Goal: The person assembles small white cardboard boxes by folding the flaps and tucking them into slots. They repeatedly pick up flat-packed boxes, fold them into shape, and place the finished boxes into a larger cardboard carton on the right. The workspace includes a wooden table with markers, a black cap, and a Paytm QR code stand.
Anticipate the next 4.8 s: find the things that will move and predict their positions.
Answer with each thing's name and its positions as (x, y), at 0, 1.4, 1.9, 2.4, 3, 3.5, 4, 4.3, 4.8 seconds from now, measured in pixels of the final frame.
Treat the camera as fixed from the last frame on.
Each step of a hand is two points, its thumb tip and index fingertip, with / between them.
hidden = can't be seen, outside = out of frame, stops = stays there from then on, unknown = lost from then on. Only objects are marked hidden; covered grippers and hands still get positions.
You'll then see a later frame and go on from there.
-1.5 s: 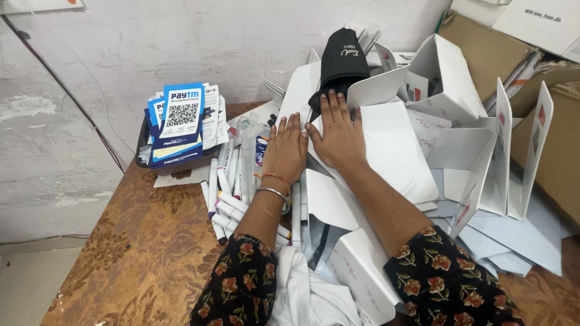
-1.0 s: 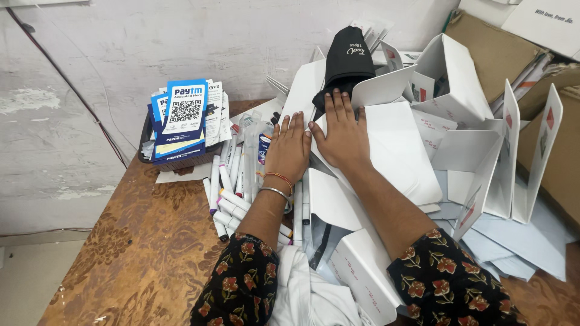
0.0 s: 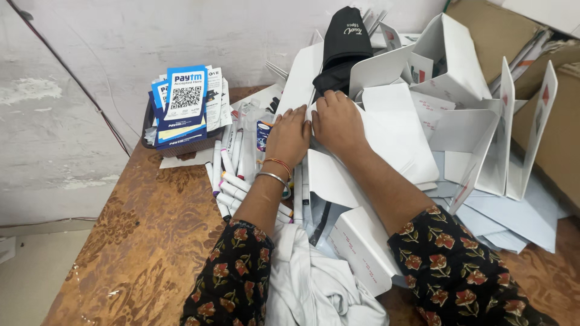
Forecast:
white L-shaped QR stand: (379, 70) (371, 59) (359, 27) (282, 72) (211, 99) (230, 98) (255, 103) (277, 124) (278, 117)
white L-shaped QR stand: (332, 179) (332, 179) (332, 179) (332, 179) (332, 179) (302, 160) (337, 98) (311, 124) (302, 120)
left hand: (308, 123)/(304, 105) (310, 128)/(302, 101) (312, 132)/(305, 107) (252, 99)/(274, 80) (173, 106)/(218, 85) (186, 97)/(239, 75) (223, 93)/(268, 83) (275, 94)/(308, 93) (272, 89)/(313, 90)
right hand: (314, 114)/(321, 109) (349, 70)/(387, 32) (346, 23)/outside (312, 91)/(356, 68) (316, 207)/(292, 144) (325, 172)/(291, 145) (361, 32)/(351, 19) (323, 79)/(342, 67) (309, 87)/(333, 85)

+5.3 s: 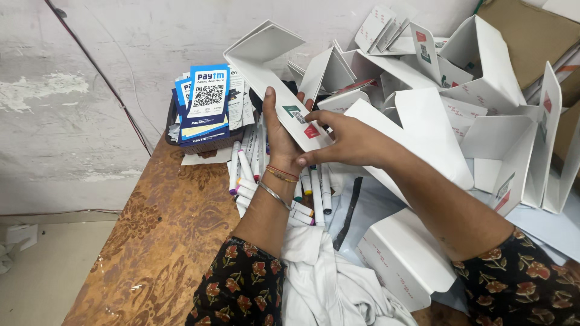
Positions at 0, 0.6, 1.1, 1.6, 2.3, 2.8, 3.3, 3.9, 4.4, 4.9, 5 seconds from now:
white L-shaped QR stand: (267, 91) (258, 91) (256, 97) (251, 77) hidden hidden hidden hidden hidden hidden hidden
white L-shaped QR stand: (275, 91) (263, 88) (261, 94) (257, 74) hidden hidden hidden hidden hidden hidden hidden
white L-shaped QR stand: (406, 256) (402, 238) (392, 60) (288, 109) (275, 102) (272, 100) (275, 100) (276, 105) (302, 89) (305, 87) hidden
nested white L-shaped QR stands: (381, 131) (381, 131) (381, 131) (381, 131) (381, 131) (381, 131) (389, 179) (426, 121) (343, 110) (328, 123) (329, 121)
left hand: (266, 94)/(286, 92) (244, 92)/(272, 84) (245, 98)/(270, 91) (251, 108)/(290, 94) (245, 113)/(295, 101) (261, 108)/(292, 102) (244, 114)/(276, 90) (237, 116)/(277, 90) (275, 107)/(324, 101) (291, 108)/(332, 108) (294, 107)/(332, 108)
right hand: (304, 167)/(309, 118) (399, 228)/(383, 223) (394, 33)/(402, 9) (296, 147)/(293, 110) (305, 148)/(313, 123) (312, 141)/(315, 117) (354, 177)/(370, 134) (417, 83)/(445, 65) (380, 89)/(363, 89) (335, 104)/(341, 117) (333, 105)/(343, 114)

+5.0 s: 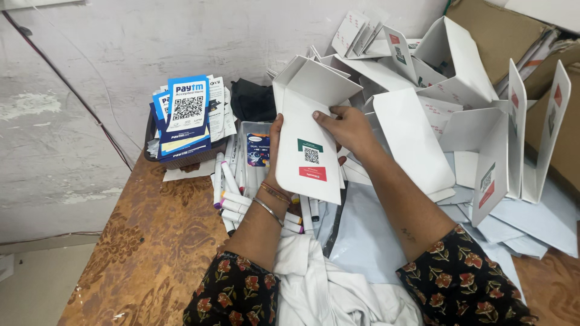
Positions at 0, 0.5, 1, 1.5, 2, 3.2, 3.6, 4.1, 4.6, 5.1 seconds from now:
nested white L-shaped QR stands: (310, 131) (270, 104) (258, 102) (277, 80) (273, 100) (270, 121) (423, 92) outside outside outside
left hand: (277, 118)/(316, 116) (259, 111)/(282, 108) (255, 116)/(282, 107) (284, 102)/(281, 90) (250, 99)/(220, 71) (227, 105)/(214, 88) (348, 52)/(341, 30) outside unknown
right hand: (316, 113)/(327, 121) (306, 170)/(308, 130) (304, 158)/(298, 119) (297, 144)/(298, 91) (304, 148)/(291, 95) (302, 168)/(284, 109) (454, 162)/(444, 67) outside outside outside

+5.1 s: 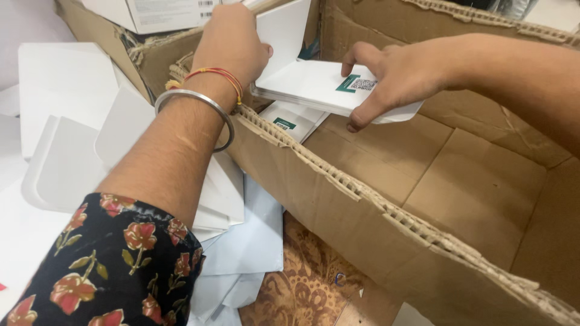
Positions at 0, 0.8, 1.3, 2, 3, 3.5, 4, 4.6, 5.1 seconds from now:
nested white L-shaped QR stands: (313, 81) (308, 126) (293, 130) (243, 89) hidden hidden hidden hidden hidden
left hand: (268, 50)/(250, 39) (267, 106)/(259, 108) (249, 81)/(247, 83) (193, 38)/(191, 33) outside outside outside outside outside
right hand: (356, 129)/(353, 71) (346, 178)/(336, 130) (350, 163)/(331, 144) (321, 118)/(311, 67) outside outside outside outside outside

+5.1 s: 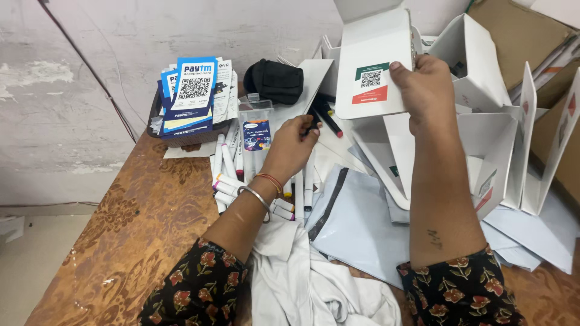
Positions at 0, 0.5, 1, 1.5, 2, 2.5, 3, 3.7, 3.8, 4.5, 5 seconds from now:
white L-shaped QR stand: (373, 59) (399, 58) (399, 56) (375, 65) (356, 83) (339, 99) hidden hidden hidden hidden hidden
white L-shaped QR stand: (310, 86) (317, 77) (308, 60) (276, 75) (305, 80) (311, 91) (311, 91) (331, 110) (329, 107) (384, 50) (381, 70)
white L-shaped QR stand: hidden hidden hidden (305, 144) (305, 144) (305, 144) (305, 144) (300, 98) (298, 95) (309, 78) (340, 47)
left hand: (317, 131)/(311, 119) (301, 112)/(295, 107) (287, 73)/(277, 73) (251, 91)/(249, 93) (278, 95)/(280, 103) (282, 101)/(278, 107) (282, 105)/(278, 104) (302, 144)/(290, 117) (302, 151)/(289, 119) (283, 113)/(287, 100) (304, 108)/(308, 99)
right hand: (390, 63)/(390, 65) (419, 62)/(417, 63) (419, 60)/(420, 61) (393, 71)/(396, 70) (366, 92)/(380, 81) (338, 96)/(338, 77) (333, 100)/(331, 87) (333, 129)/(351, 112) (332, 128)/(352, 112) (371, 90)/(419, 64) (374, 95)/(407, 76)

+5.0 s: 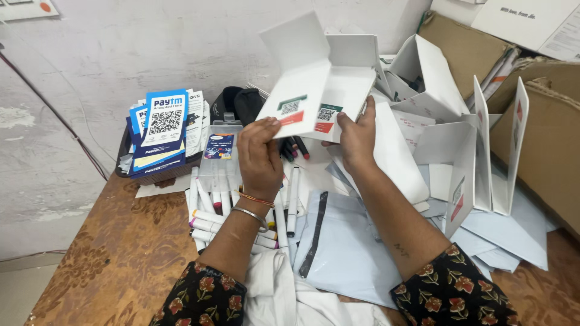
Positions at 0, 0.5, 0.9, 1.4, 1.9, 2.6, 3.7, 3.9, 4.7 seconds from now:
white L-shaped QR stand: (344, 92) (330, 102) hidden hidden hidden hidden hidden hidden hidden
white L-shaped QR stand: (297, 80) (303, 96) (293, 104) (256, 121) (253, 124) (258, 128) (244, 112) (251, 112) (268, 122)
white L-shaped QR stand: (399, 154) (399, 154) (399, 154) (399, 154) (399, 154) (361, 133) (259, 130) (266, 127) (288, 133)
left hand: (275, 134)/(278, 125) (298, 145)/(300, 129) (306, 157)/(299, 136) (229, 125)/(276, 118) (232, 127)/(273, 124) (235, 131)/(277, 130) (246, 129)/(281, 121) (266, 132)/(295, 131) (268, 129)/(300, 135)
right hand: (342, 115)/(369, 95) (339, 107)/(333, 98) (324, 113)/(319, 102) (300, 133)/(288, 125) (295, 147)/(309, 141) (350, 163)/(380, 111) (299, 144)/(287, 130) (291, 145)/(285, 138) (284, 150)/(288, 136)

